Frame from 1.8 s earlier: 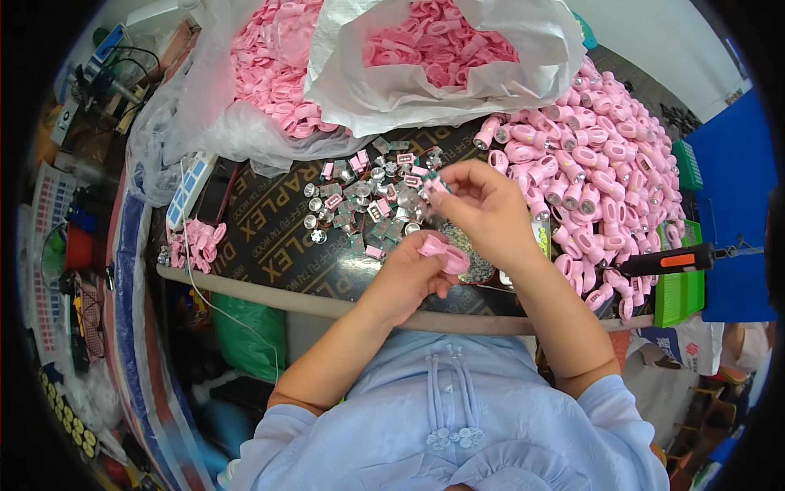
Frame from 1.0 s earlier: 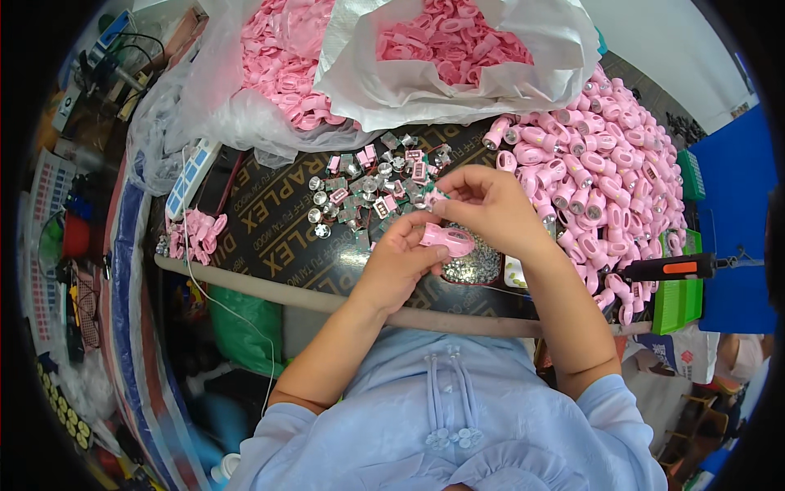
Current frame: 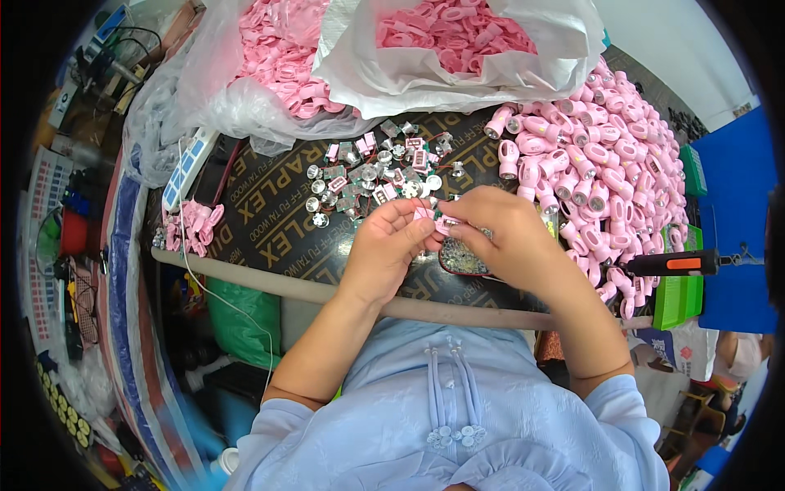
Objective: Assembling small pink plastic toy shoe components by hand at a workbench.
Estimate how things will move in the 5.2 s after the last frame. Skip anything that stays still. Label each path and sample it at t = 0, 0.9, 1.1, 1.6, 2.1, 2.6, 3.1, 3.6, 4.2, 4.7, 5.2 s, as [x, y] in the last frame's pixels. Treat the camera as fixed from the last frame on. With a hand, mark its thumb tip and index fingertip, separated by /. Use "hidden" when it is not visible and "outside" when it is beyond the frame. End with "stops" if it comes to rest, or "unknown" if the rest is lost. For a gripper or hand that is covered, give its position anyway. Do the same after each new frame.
pink plastic lower shell half: [434, 222] [428, 240] [422, 229] [422, 226] [420, 230] [426, 227] [431, 230] [429, 224] [457, 234] [453, 237] [429, 201]
small circuit module with silver reflector: [448, 221] [440, 230] [437, 220] [444, 219] [447, 216] [434, 221] [437, 223] [434, 220] [466, 226] [452, 209] [436, 192]
left hand: [427, 221]/[431, 207] [430, 228]/[439, 202] [424, 218]/[428, 194] [438, 229]/[440, 216] [435, 228]/[435, 224] [436, 231]/[431, 213] [444, 235]/[441, 210] [441, 230]/[439, 210] [460, 222]/[470, 209] [465, 223]/[473, 217] [429, 193]/[436, 183]
right hand: [454, 236]/[449, 211] [462, 205]/[454, 205] [462, 210]/[454, 210] [465, 217]/[455, 216] [460, 218]/[459, 214] [452, 225]/[451, 220] [454, 228]/[455, 219] [553, 242]/[554, 236] [510, 246]/[514, 239] [479, 250]/[474, 237] [484, 195]/[473, 172]

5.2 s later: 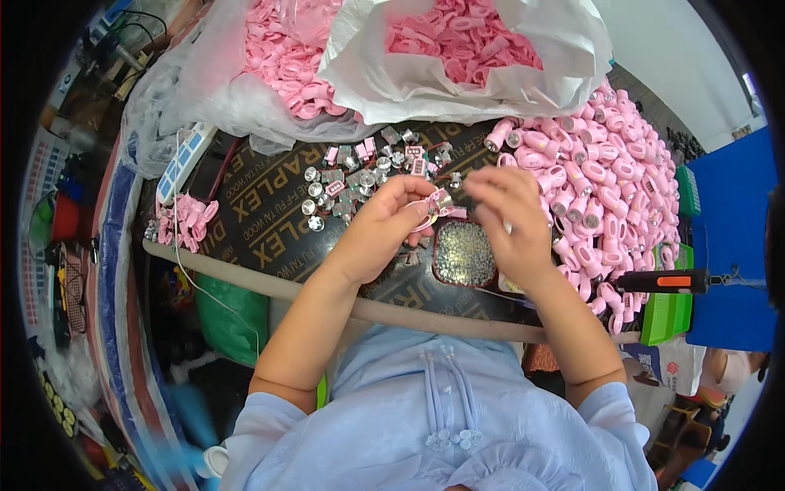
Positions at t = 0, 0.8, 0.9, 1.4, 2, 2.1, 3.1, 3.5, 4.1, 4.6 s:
pink plastic lower shell half: [427, 211] [399, 224] [395, 227] [415, 227] [443, 246] [442, 246] [433, 245] [433, 236] [426, 236] [435, 233]
small circuit module with silver reflector: [434, 203] [405, 220] [400, 223] [419, 222] [448, 244] [447, 244] hidden hidden hidden hidden
tiny yellow button: [434, 214] [406, 234] [405, 235] hidden hidden hidden hidden hidden [435, 238] [443, 234]
pink plastic upper shell half: hidden hidden hidden [467, 69] [438, 203] [437, 203] [434, 233] [435, 226] [429, 224] [436, 220]
left hand: [427, 204]/[434, 194] [394, 234]/[392, 217] [398, 240]/[395, 217] [415, 245]/[414, 210] [441, 264]/[448, 212] [441, 265]/[448, 212] [429, 259]/[432, 202] [424, 247]/[431, 201] [419, 235]/[428, 193] [401, 223]/[427, 195]
right hand: [482, 208]/[472, 186] [455, 74]/[454, 66] [458, 74]/[460, 66] [470, 81]/[467, 70] [461, 212]/[449, 188] [458, 215]/[447, 189] [453, 252]/[448, 220] [449, 254]/[447, 212] [441, 255]/[440, 211] [444, 246]/[443, 209]

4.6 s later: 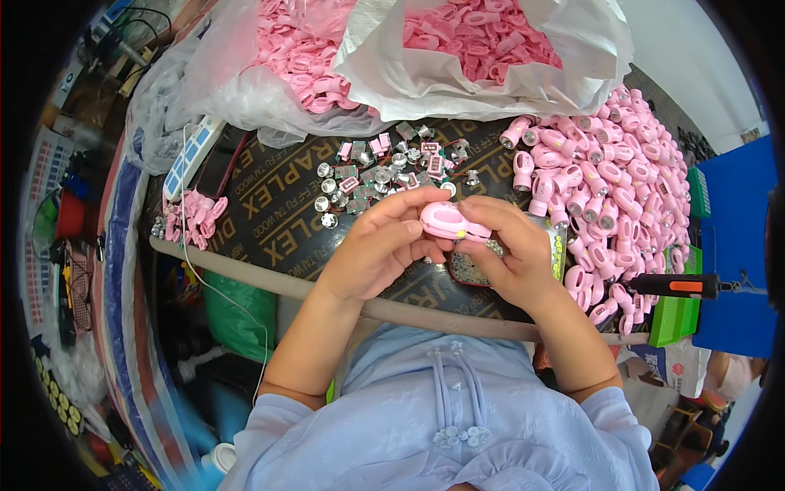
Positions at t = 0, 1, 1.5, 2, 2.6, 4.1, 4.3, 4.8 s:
pink plastic lower shell half: [453, 233] [464, 234] [527, 225] [528, 231] [511, 237] [511, 253] [506, 249] [475, 225]
tiny yellow button: [461, 234] [474, 235] [534, 230] [535, 234] [520, 238] [508, 250] [503, 242] hidden
pink plastic upper shell half: [454, 220] [467, 222] [531, 213] [532, 220] [515, 227] [515, 241] [510, 238] [479, 215]
left hand: [419, 222]/[445, 194] [441, 223]/[466, 200] [479, 250]/[479, 246] [476, 228]/[479, 222] [470, 223]/[481, 217] [494, 258]/[519, 215] [491, 261]/[506, 219] [473, 202]/[476, 226]
right hand: [462, 246]/[462, 209] [475, 244]/[476, 208] [528, 240]/[542, 203] [531, 244]/[542, 208] [516, 252]/[525, 211] [515, 262]/[529, 223] [506, 255]/[518, 222] [498, 197]/[479, 201]

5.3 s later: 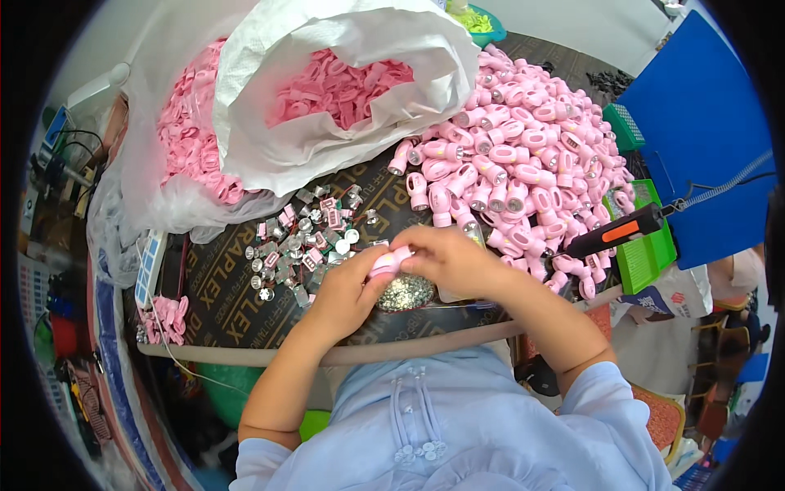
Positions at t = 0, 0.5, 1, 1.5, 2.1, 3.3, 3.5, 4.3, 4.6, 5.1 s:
small circuit module with silver reflector: hidden [382, 243] [381, 243] [384, 217] [367, 230] [350, 274] [354, 274] [366, 269] [372, 267] [363, 256]
pink plastic lower shell half: hidden hidden hidden hidden hidden [363, 279] [363, 278] [366, 273] [368, 267] [353, 263]
left hand: [388, 280]/[380, 247] [344, 271]/[342, 254] [361, 258]/[356, 234] [237, 190]/[241, 183] [249, 184]/[247, 180] [340, 266]/[352, 260] [342, 264]/[354, 258] [347, 266]/[354, 260] [345, 263]/[358, 253] [362, 272]/[348, 248]
right hand: [407, 261]/[400, 242] [522, 114]/[530, 93] [384, 242]/[382, 230] [392, 215]/[393, 208] [374, 231]/[373, 223] [366, 275]/[360, 261] [373, 275]/[369, 265] [378, 282]/[362, 258] [380, 273]/[373, 252] [382, 252]/[376, 245]

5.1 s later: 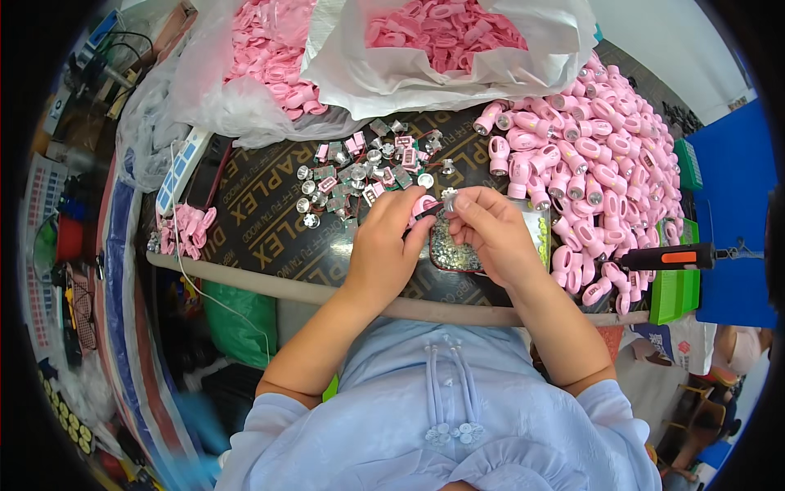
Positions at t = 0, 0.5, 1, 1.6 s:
pink plastic lower shell half: [421, 210] [424, 233] [406, 231] [418, 226]
left hand: [427, 222]/[420, 193] [427, 225]/[435, 204] [436, 226]/[433, 220] [428, 228]/[423, 224]

